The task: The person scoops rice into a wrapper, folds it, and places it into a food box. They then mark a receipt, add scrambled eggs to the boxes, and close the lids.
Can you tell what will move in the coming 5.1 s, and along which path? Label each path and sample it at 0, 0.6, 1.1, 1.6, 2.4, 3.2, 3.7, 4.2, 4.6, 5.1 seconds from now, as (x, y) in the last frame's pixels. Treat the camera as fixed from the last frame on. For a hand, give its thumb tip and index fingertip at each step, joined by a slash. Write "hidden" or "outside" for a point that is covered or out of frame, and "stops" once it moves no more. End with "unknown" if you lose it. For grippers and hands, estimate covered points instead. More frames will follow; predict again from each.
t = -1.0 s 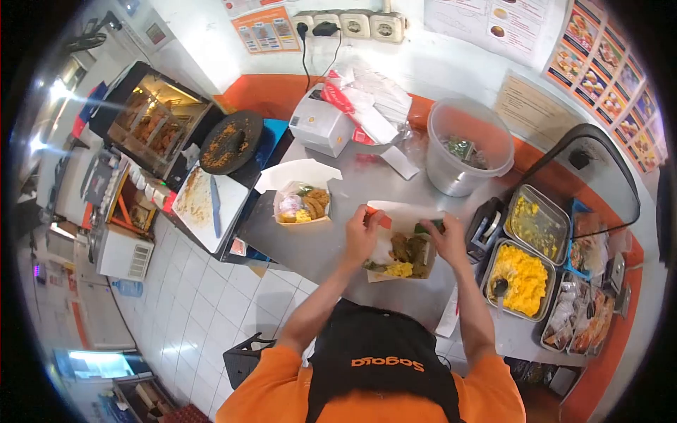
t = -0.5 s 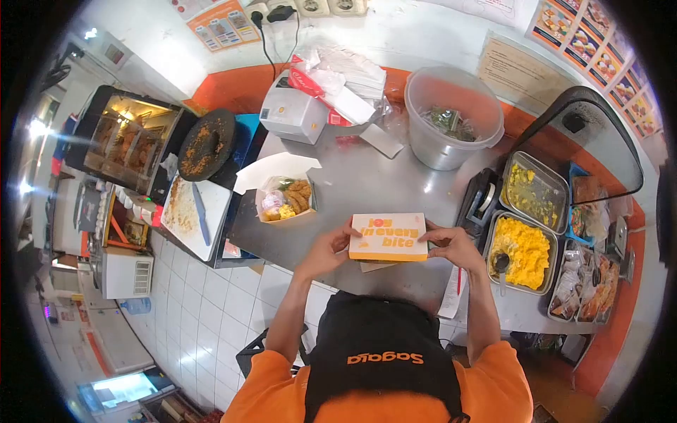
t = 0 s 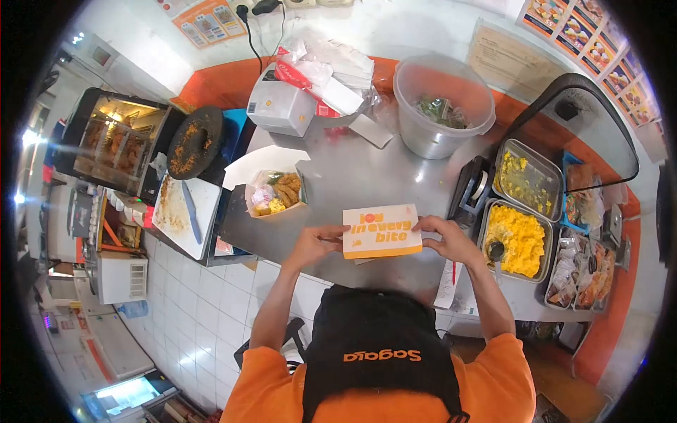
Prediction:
left hand: (342, 249)/(347, 231) (342, 240)/(344, 213) (342, 248)/(345, 218) (342, 254)/(345, 230) (371, 263)/(380, 229) (382, 258)/(381, 255) (380, 260)/(377, 251) (378, 262)/(382, 256) (234, 201)/(226, 197) (243, 183)/(241, 164)
right hand: (423, 243)/(415, 228) (430, 219)/(420, 204) (427, 239)/(417, 219) (424, 254)/(413, 232) (407, 248)/(390, 227) (465, 226)/(460, 228) (393, 256)/(386, 262) (389, 259)/(395, 268) (354, 213)/(355, 204) (276, 169)/(277, 153)

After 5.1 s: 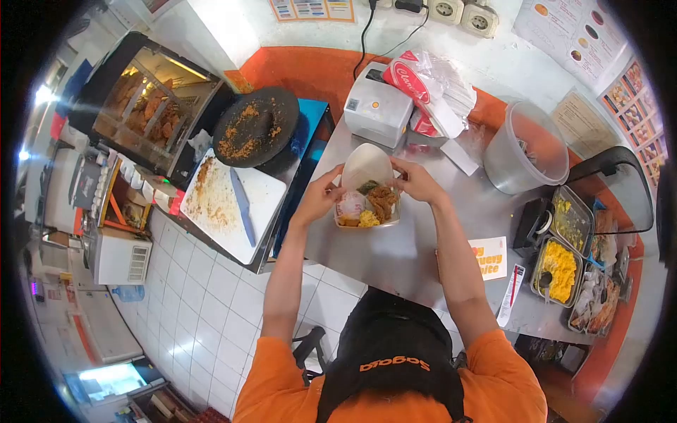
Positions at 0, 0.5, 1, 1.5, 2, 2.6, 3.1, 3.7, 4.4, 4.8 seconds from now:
white and orange printed food box: (367, 198) (368, 204) (365, 238) (364, 242) (362, 243) (363, 244) (377, 254) (487, 264) stops
left hand: (341, 188)/(340, 165) (330, 209)/(338, 196) (329, 244)/(335, 220) (327, 252)/(333, 234) (343, 254)/(346, 212) (355, 271)/(363, 239) (377, 274)/(378, 252) (477, 292)/(485, 273) (479, 290)/(479, 285) (477, 291)/(482, 288)
right hand: (388, 181)/(387, 162) (405, 209)/(398, 197) (396, 242)/(394, 221) (402, 256)/(391, 232) (385, 257)/(370, 216) (376, 269)/(365, 245) (555, 254)/(550, 252) (527, 255)/(523, 255) (490, 291)/(483, 294) (480, 293)/(476, 299)

